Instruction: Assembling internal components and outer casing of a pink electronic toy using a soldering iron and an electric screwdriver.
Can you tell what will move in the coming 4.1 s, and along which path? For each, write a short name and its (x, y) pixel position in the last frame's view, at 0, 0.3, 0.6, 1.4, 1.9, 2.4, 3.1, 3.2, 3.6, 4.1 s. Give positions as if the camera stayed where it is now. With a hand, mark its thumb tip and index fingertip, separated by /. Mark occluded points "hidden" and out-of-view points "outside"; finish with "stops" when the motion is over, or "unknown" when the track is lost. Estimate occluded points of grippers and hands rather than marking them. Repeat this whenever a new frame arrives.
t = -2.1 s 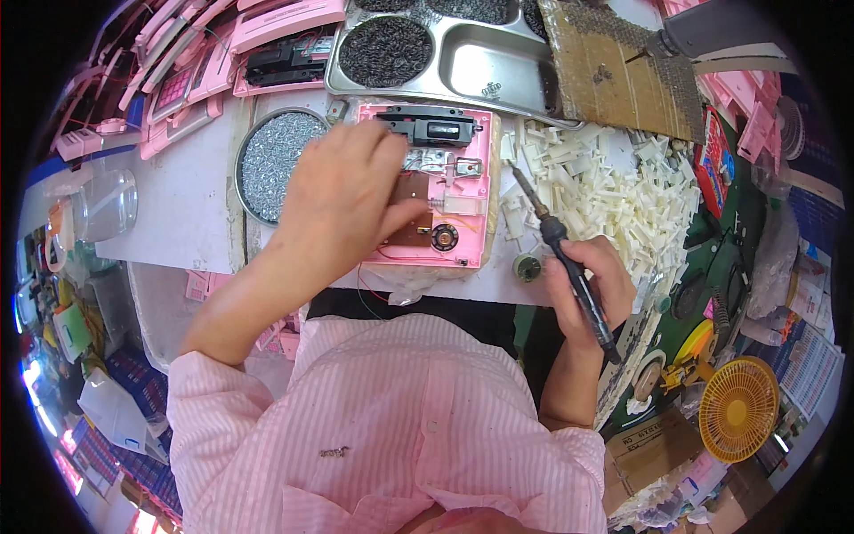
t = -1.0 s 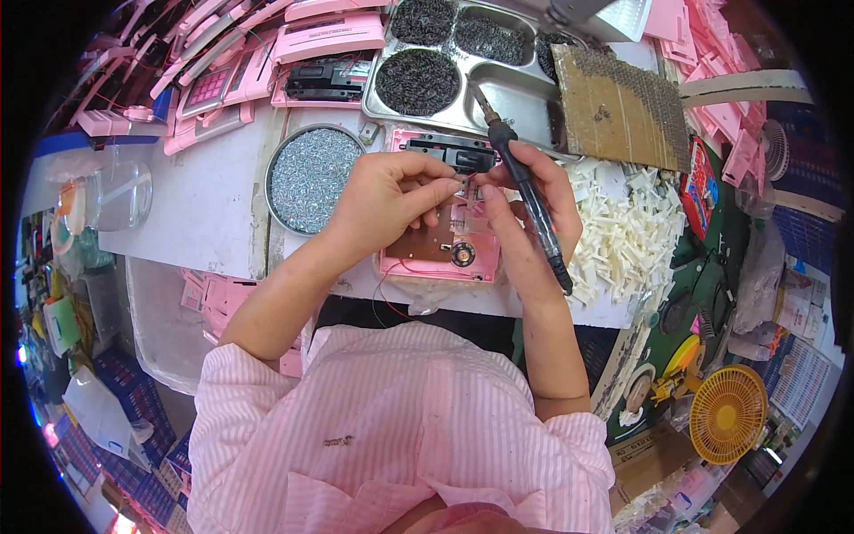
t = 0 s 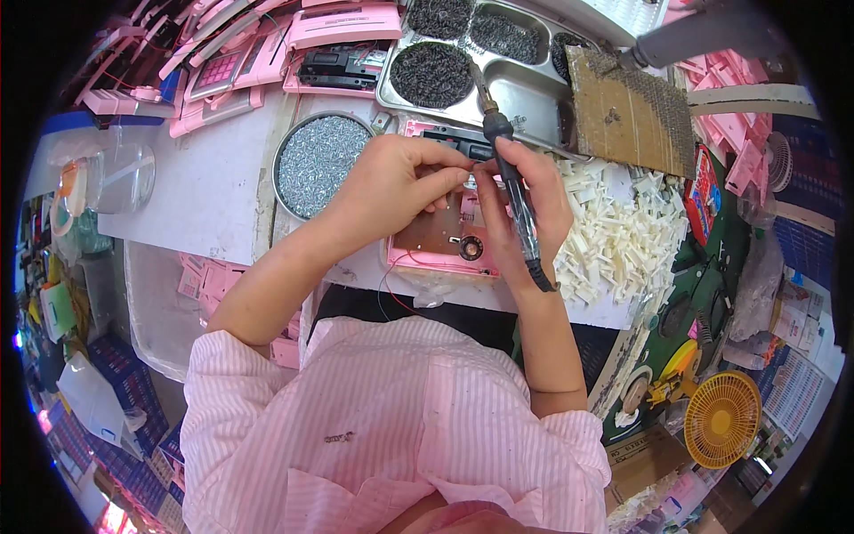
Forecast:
black soldering iron: (508, 168) (507, 187) (548, 206) (538, 242) (538, 242) (543, 242) (539, 229) (540, 230) (542, 232) (554, 244)
left hand: (460, 176)/(462, 176) (456, 174)/(448, 169) stops
right hand: (483, 177)/(497, 144) (483, 203)/(502, 167) (516, 218)/(545, 193) (523, 246)/(535, 230) (523, 244)/(535, 228) (532, 248)/(541, 231) (529, 236)/(532, 218) (528, 235)/(533, 217) (529, 236)/(535, 219) (544, 247)/(552, 228)

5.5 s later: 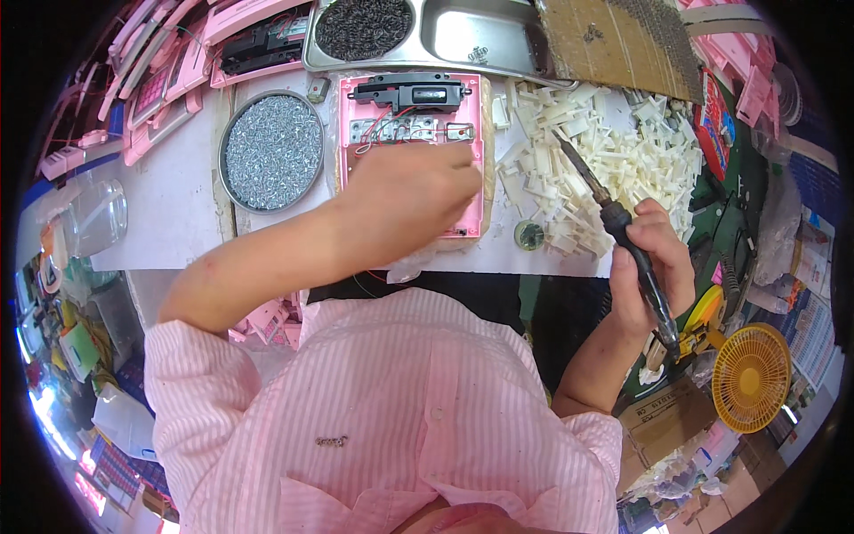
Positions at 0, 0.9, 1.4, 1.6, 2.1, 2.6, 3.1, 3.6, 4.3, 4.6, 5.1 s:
black soldering iron: (624, 238) (541, 256) (553, 257) (567, 259) (547, 262) (548, 258) (707, 317) (730, 340) hidden hidden hidden
left hand: (454, 200)/(457, 190) (432, 198)/(436, 186) (434, 200)/(438, 188) (432, 201)/(439, 188) (427, 210)/(444, 193) (423, 210)/(446, 192) (419, 205)/(431, 192) (424, 197)/(437, 183) (424, 217)/(440, 193) (427, 150)/(444, 123) (416, 153)/(435, 129)
right hand: (614, 248)/(635, 229) (527, 266)/(534, 247) (538, 261)/(544, 239) (554, 261)/(563, 240) (530, 266)/(538, 245) (529, 262)/(537, 241) (715, 312)/(716, 307) (734, 308)/(737, 309) (453, 222)/(464, 187) (483, 164)/(499, 149) (466, 130)/(486, 134)

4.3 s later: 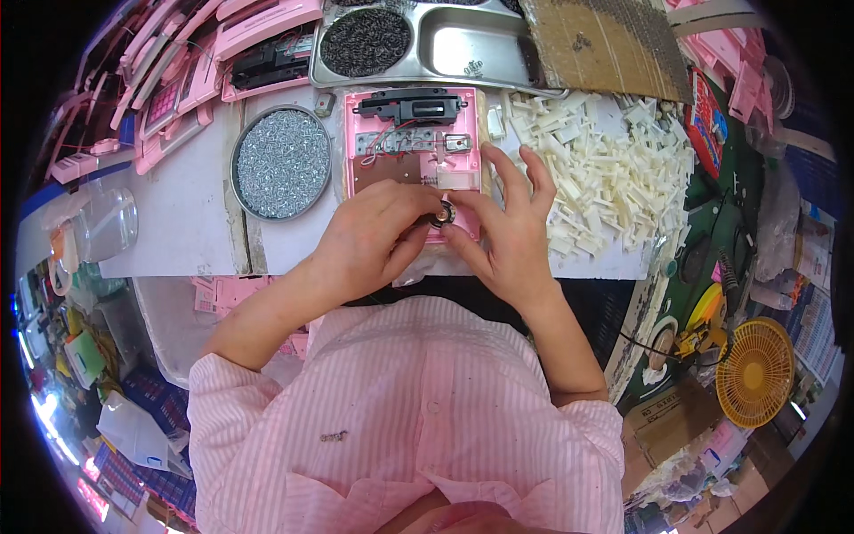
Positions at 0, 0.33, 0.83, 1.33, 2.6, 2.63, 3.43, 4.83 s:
left hand: (424, 224)/(438, 201) (425, 161)/(439, 134) (415, 163)/(432, 141) (404, 199)/(424, 157) (388, 212)/(433, 164) (387, 214)/(433, 166) (389, 209)/(439, 164) (375, 221)/(354, 165)
right hand: (452, 228)/(461, 195) (478, 172)/(492, 157) (461, 141)/(480, 143) (504, 91)/(516, 82) outside outside unknown

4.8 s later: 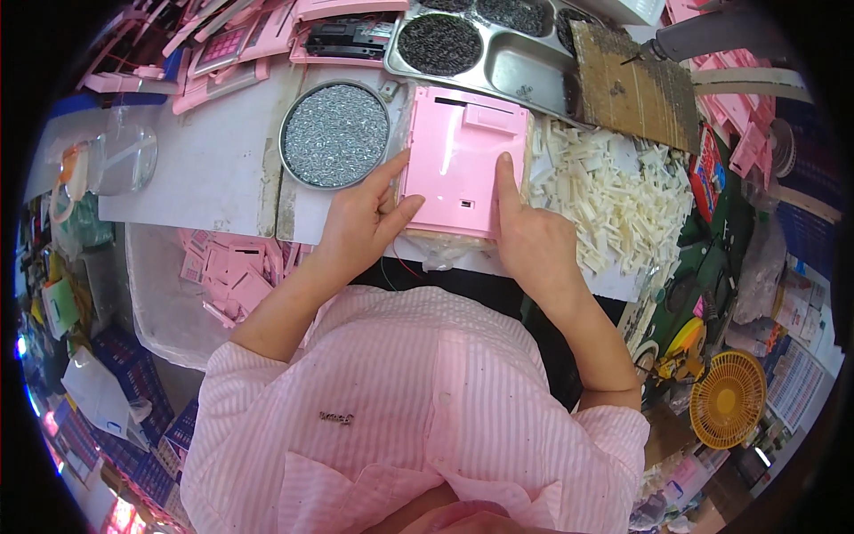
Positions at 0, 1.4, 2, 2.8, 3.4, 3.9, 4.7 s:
grey electric screwdriver: (714, 32) (704, 72) (627, 209) (641, 278) (670, 298) (676, 282) (682, 250)
left hand: (415, 209)/(405, 153) (414, 184)/(410, 176) (443, 207)/(438, 195) (353, 97)/(346, 95) (487, 239)/(495, 230) (496, 233)/(499, 222) (374, 148)/(364, 135)
right hand: (500, 215)/(507, 158) (641, 60)/(626, 4) (502, 207)/(530, 129) (554, 253)/(580, 220) (608, 302)/(635, 249) (623, 288)/(645, 232) (643, 238)/(651, 195)

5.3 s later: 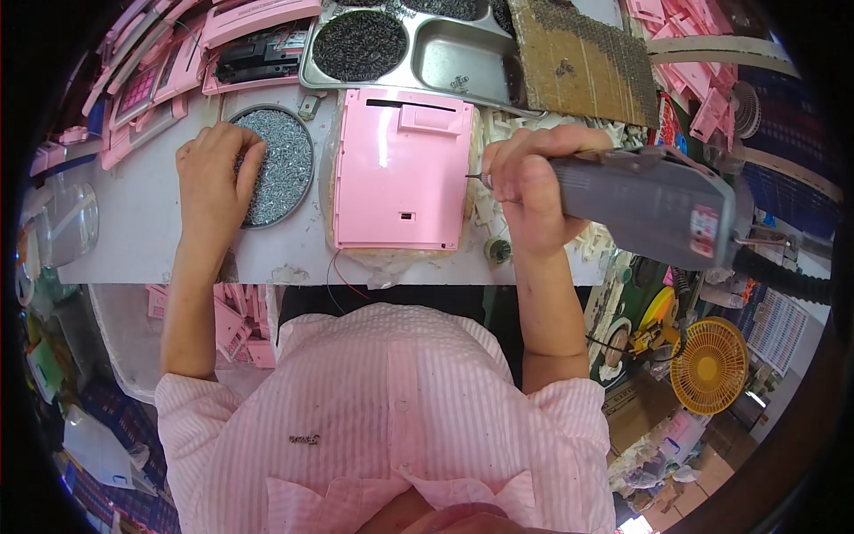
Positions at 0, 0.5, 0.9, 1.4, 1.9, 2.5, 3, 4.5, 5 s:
grey electric screwdriver: (621, 200) (665, 213) (659, 237) (659, 280) (662, 128) (628, 80) (530, 78) (357, 92) (334, 89)
left hand: (261, 146)/(251, 144) (282, 161)/(269, 157) (328, 179)/(326, 169) (418, 231)/(424, 218) (404, 173)/(394, 165) (411, 180)/(410, 168) (381, 175)/(370, 164) (352, 181)/(339, 168) (341, 175)/(331, 169)
right hand: (520, 157)/(547, 138) (585, 184)/(605, 132) (608, 229)/(614, 156) (612, 305)/(609, 213) (583, 83)/(607, 62) (524, 58)/(552, 49) (430, 143)/(458, 60) (298, 168)/(331, 94) (309, 125)/(316, 61)

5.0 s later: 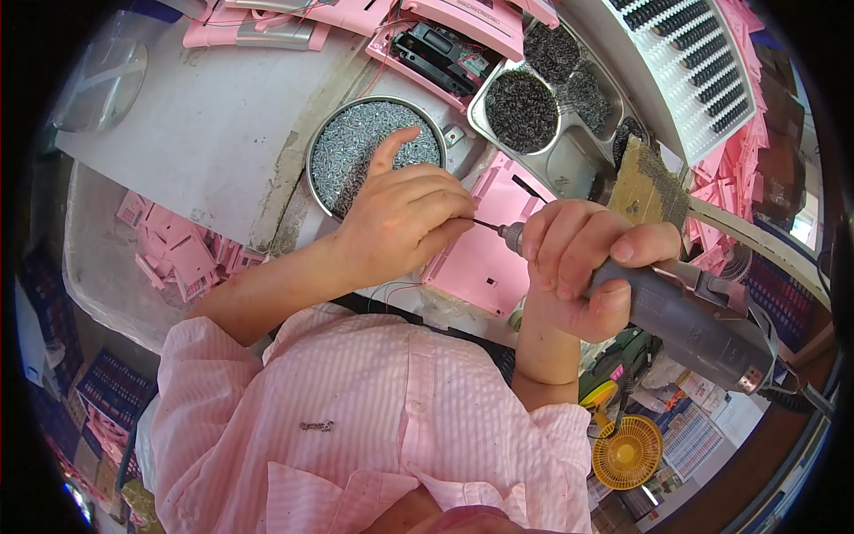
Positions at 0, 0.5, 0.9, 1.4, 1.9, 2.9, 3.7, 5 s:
pink toy housing with circuit board: (491, 239) (491, 239) (491, 239) (491, 239) (491, 239) (491, 239) (169, 305) hidden
pink plastic back cover: (494, 235) (494, 235) (494, 235) (494, 235) (494, 235) (494, 235) (168, 301) hidden
grey electric screwdriver: (651, 307) (662, 332) (644, 255) (616, 267) (640, 363) (550, 374) (691, 372) (769, 183)
pink toy housing with circuit board: (436, 57) (436, 57) (436, 57) (436, 57) (436, 57) (436, 57) (436, 57) (520, 167)
left hand: (462, 223)/(461, 217) (461, 244)/(467, 245) (405, 188)/(415, 167) (425, 223)/(413, 215) (441, 265)/(446, 260) (419, 211)/(436, 202) (147, 277)/(136, 253) (593, 104)/(578, 102)
right hand: (619, 300)/(628, 243) (661, 383)/(669, 307) (574, 222)/(594, 193) (506, 216)/(535, 201) (600, 385)/(610, 319) (432, 333)/(466, 314) (685, 422)/(701, 374) (630, 214)/(591, 169)

